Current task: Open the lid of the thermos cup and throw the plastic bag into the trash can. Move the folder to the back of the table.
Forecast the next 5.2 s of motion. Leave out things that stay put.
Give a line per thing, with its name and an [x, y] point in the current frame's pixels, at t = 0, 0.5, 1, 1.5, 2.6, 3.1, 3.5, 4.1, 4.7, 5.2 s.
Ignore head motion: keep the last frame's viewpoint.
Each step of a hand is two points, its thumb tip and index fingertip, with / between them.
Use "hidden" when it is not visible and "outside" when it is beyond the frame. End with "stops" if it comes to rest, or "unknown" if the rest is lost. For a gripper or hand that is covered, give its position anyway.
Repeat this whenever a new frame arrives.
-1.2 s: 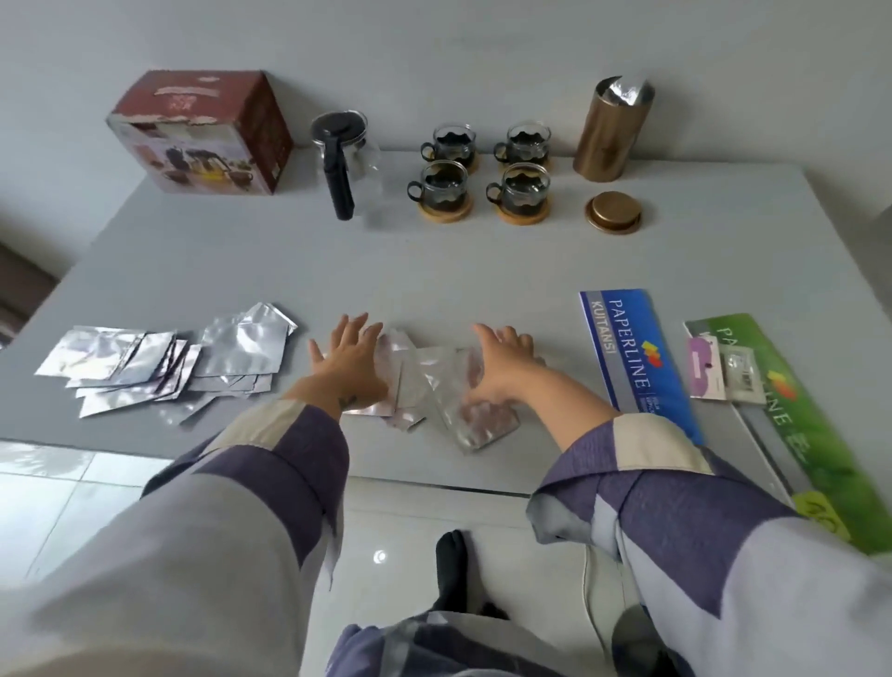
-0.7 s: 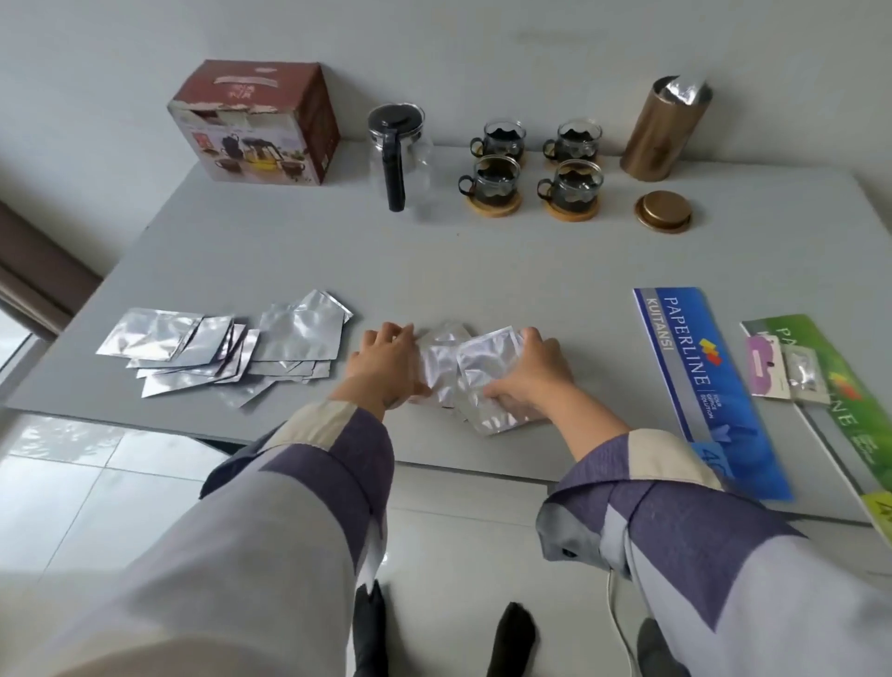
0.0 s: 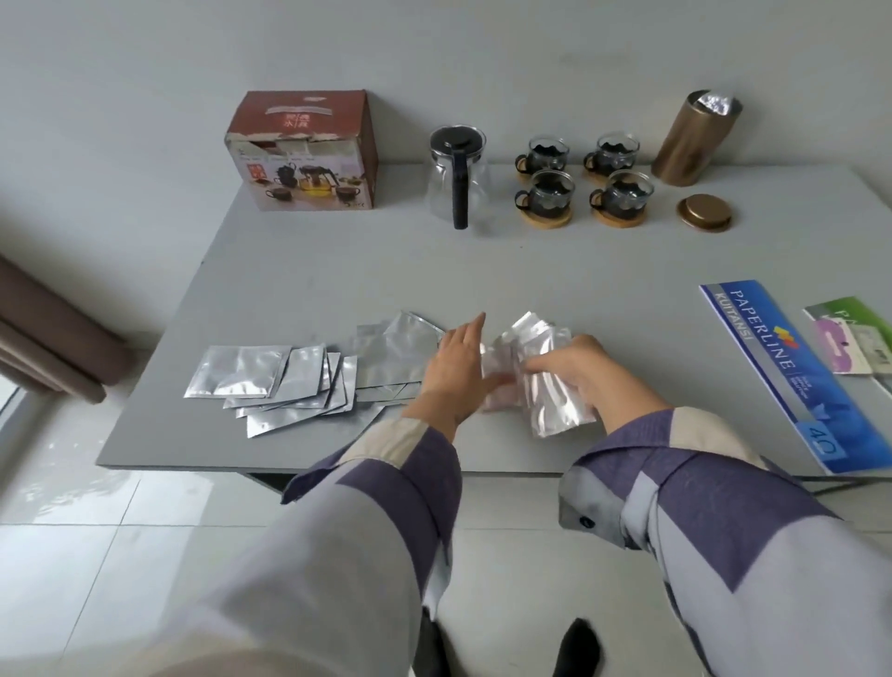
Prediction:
bunch of silver foil bags: [537, 374] [436, 355] [365, 375] [364, 384] [845, 416] outside outside [852, 669] [852, 669] hidden
blue Paperline receipt book: [792, 371] [792, 371] [792, 371] [792, 371] [792, 371] [792, 371] [792, 371] [792, 371] [792, 371] [772, 377]
green Paperline receipt book: [861, 335] [861, 335] [861, 335] [861, 335] [861, 335] [861, 335] [861, 335] [861, 335] [861, 335] outside
left hand: [515, 372]/[475, 310] [278, 371]/[255, 356] [343, 377]/[331, 347] [327, 387]/[285, 359] [883, 429]/[828, 389] outside outside outside outside/[852, 337] [791, 333]/[726, 304]
right hand: [519, 370]/[540, 362] [412, 339]/[449, 340] [354, 369]/[392, 355] [354, 394]/[376, 357] outside outside outside outside outside [832, 344]/outside

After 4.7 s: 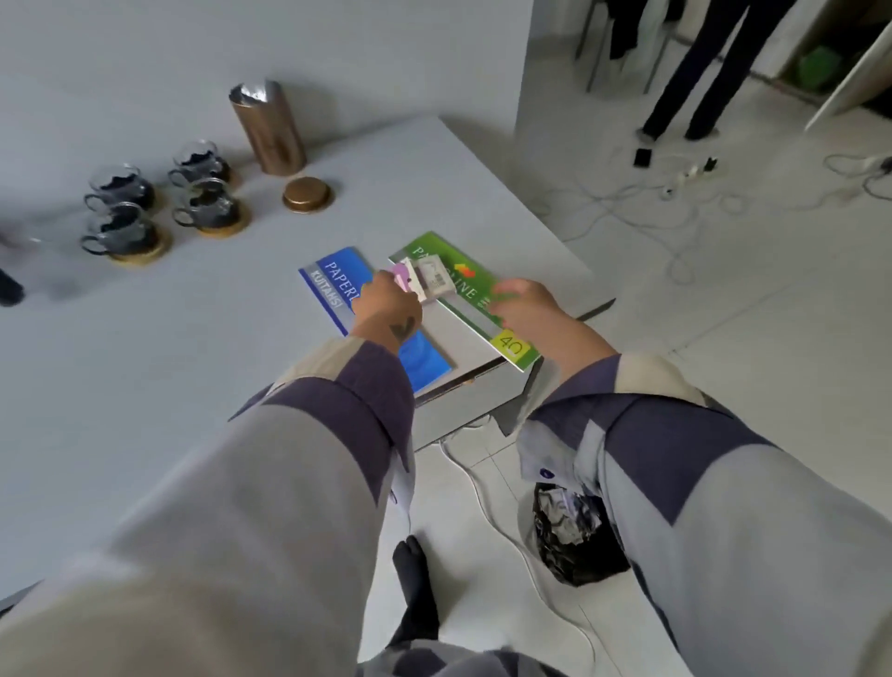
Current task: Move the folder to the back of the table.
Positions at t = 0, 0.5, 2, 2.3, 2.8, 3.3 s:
blue Paperline receipt book: [374, 315] [377, 332] [386, 207] [372, 181] [358, 195] [341, 168]
green Paperline receipt book: [471, 297] [482, 294] [442, 204] [412, 178] [389, 195] [377, 195]
small purple and white packet: [424, 278] [417, 279] [416, 141] [387, 124] [371, 146] [348, 142]
left hand: [408, 295]/[387, 277] [369, 286]/[314, 280] [360, 152]/[356, 153] [354, 134]/[350, 138] [339, 151]/[342, 158] [347, 158]/[346, 153]
right hand: [484, 304]/[489, 291] [400, 284]/[449, 267] [419, 139]/[436, 124] [392, 120]/[403, 110] [374, 140]/[380, 140] [346, 131]/[363, 141]

